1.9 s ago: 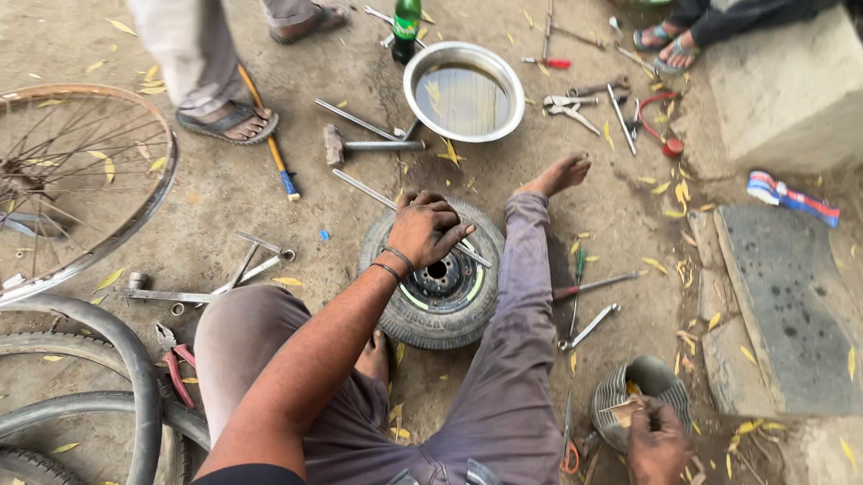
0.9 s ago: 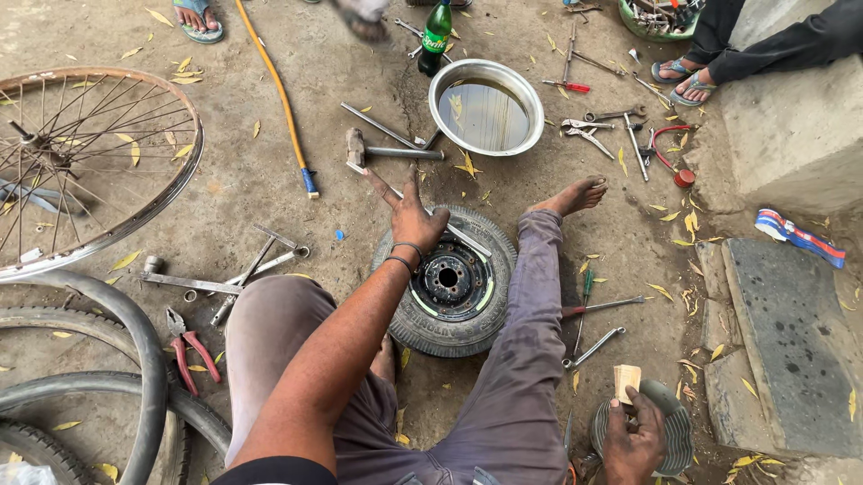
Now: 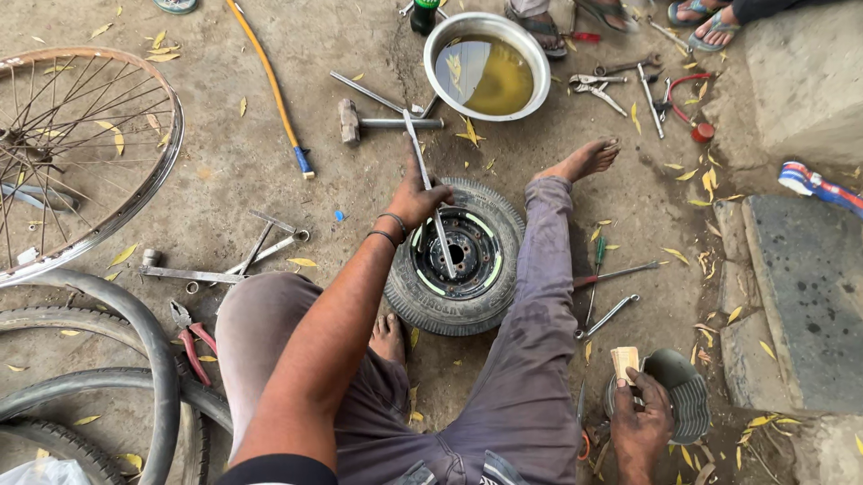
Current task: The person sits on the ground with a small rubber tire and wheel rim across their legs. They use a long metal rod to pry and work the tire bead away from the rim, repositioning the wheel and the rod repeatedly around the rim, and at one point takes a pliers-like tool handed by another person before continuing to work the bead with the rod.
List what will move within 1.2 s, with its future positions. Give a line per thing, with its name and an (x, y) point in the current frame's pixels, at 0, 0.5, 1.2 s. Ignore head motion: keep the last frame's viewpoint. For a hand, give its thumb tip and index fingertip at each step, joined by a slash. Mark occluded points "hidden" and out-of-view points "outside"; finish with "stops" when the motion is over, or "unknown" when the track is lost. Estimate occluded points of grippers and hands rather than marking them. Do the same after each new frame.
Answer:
small tan paper packet: (626, 365) (636, 351) (830, 300)
left hand: (442, 193)/(406, 135) (445, 216)/(460, 170) (475, 213)/(452, 203)
right hand: (623, 383)/(631, 371) (634, 372)/(647, 361) (830, 312)/(853, 316)

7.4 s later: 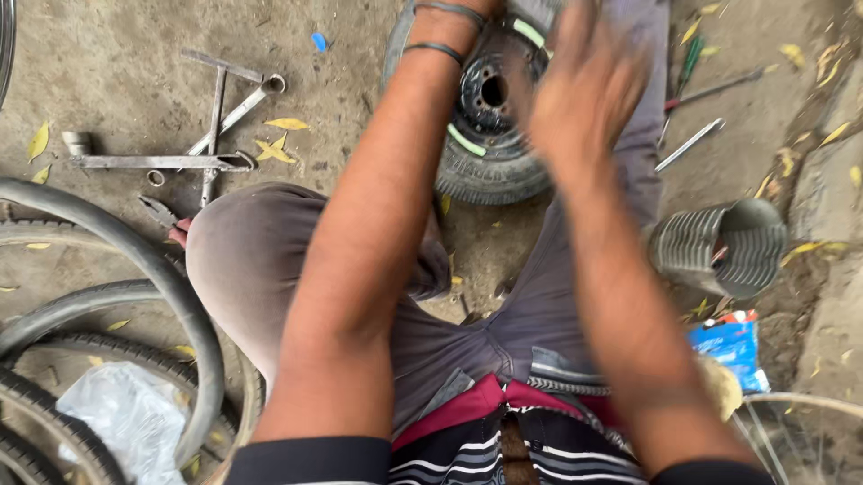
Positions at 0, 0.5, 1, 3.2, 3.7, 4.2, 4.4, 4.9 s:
long metal T-handle wrench: hidden (506, 85) (499, 64) (604, 170) (647, 124) (596, 87) (614, 116) (600, 100)

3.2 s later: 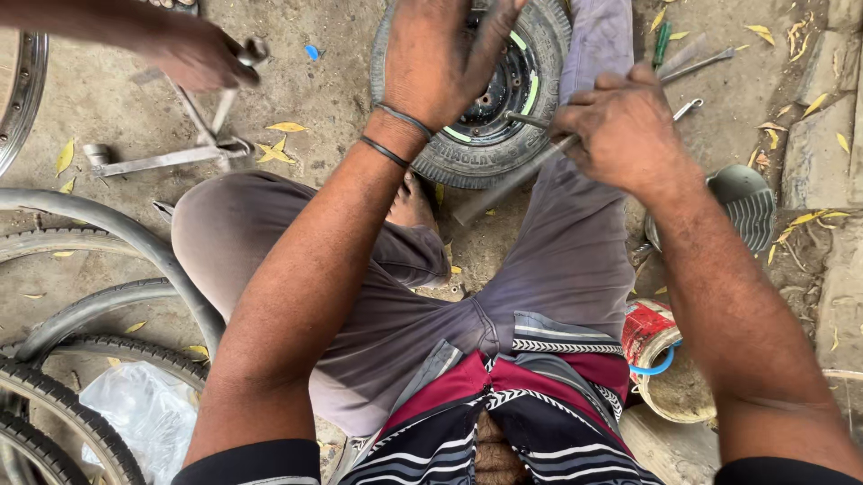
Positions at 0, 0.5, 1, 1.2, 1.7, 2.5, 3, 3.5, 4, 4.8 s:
long metal T-handle wrench: (573, 135) (604, 85) (557, 60) (579, 87) (564, 73) (592, 60) (593, 58) (573, 51) (566, 93) (576, 56)
right hand: (561, 145)/(564, 126) (583, 34)/(584, 22) (562, 109)/(616, 60) (541, 164)/(548, 133) (677, 54)/(667, 65) (588, 155)/(586, 152) (578, 151)/(575, 166) (637, 119)/(627, 144) (692, 96)/(699, 89) (693, 50)/(696, 40)

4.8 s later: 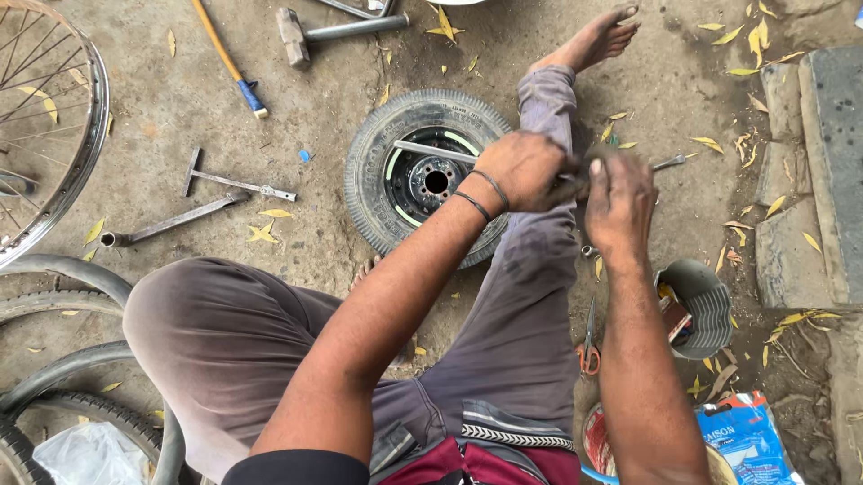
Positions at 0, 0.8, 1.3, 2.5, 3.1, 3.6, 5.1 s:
long metal T-handle wrench: (506, 164) (489, 175) (500, 175) (509, 167) (500, 173) (492, 173) (519, 140)
left hand: (565, 190)/(566, 176) (547, 149)/(554, 124) (557, 183)/(574, 175) (530, 114)/(505, 59) (557, 140)/(557, 123) (546, 140)/(550, 104) unknown
right hand: (597, 161)/(604, 153) (556, 215)/(561, 221) (609, 155)/(615, 158) (491, 260)/(493, 278) (599, 184)/(604, 174) (540, 212)/(571, 217) (524, 148)/(542, 152)

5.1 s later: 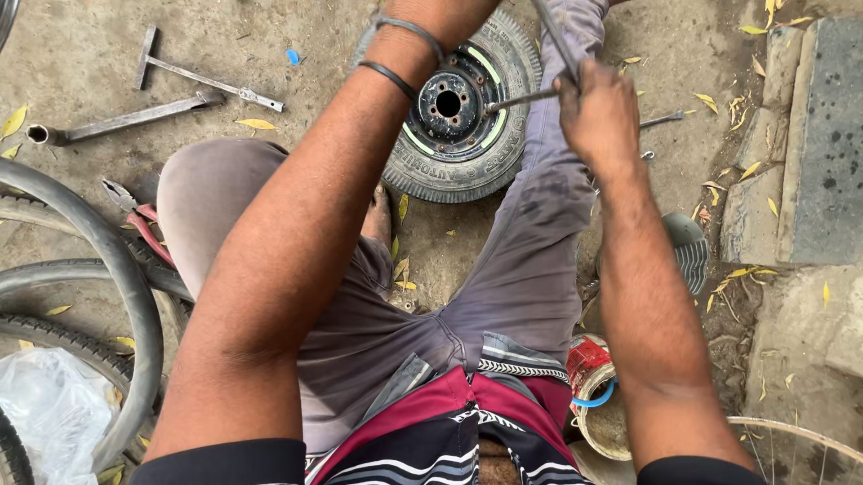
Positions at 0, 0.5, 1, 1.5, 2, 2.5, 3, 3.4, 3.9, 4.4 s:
long metal T-handle wrench: (556, 67) (582, 62) (564, 21) (508, 89) (510, 40) (518, 52) (545, 85) (528, 75) (535, 76) (551, 85)
right hand: (561, 77)/(577, 84) (584, 47)/(588, 55) (563, 29)/(560, 30) (450, 169)/(459, 143) (423, 213)/(423, 149) (426, 197)/(438, 167) (461, 176)/(467, 168) (459, 181)/(466, 172) stops

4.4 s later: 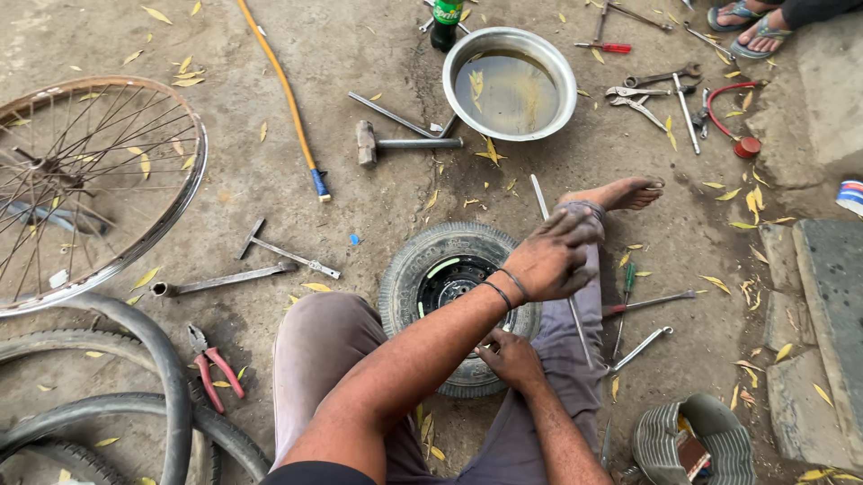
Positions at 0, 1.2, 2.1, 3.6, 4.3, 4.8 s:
long metal T-handle wrench: (556, 273) (537, 267) (538, 270) (538, 302) (543, 289) (546, 280)
left hand: (592, 275)/(583, 246) (552, 272)/(591, 205) (544, 255)/(552, 216) (563, 276)/(571, 210) (546, 293)/(558, 269) (574, 231)/(587, 204)
right hand: (479, 351)/(487, 344) (478, 352)/(487, 344) (518, 315)/(513, 314) (563, 345)/(554, 342) (603, 256)/(618, 249) (571, 349)/(582, 365)

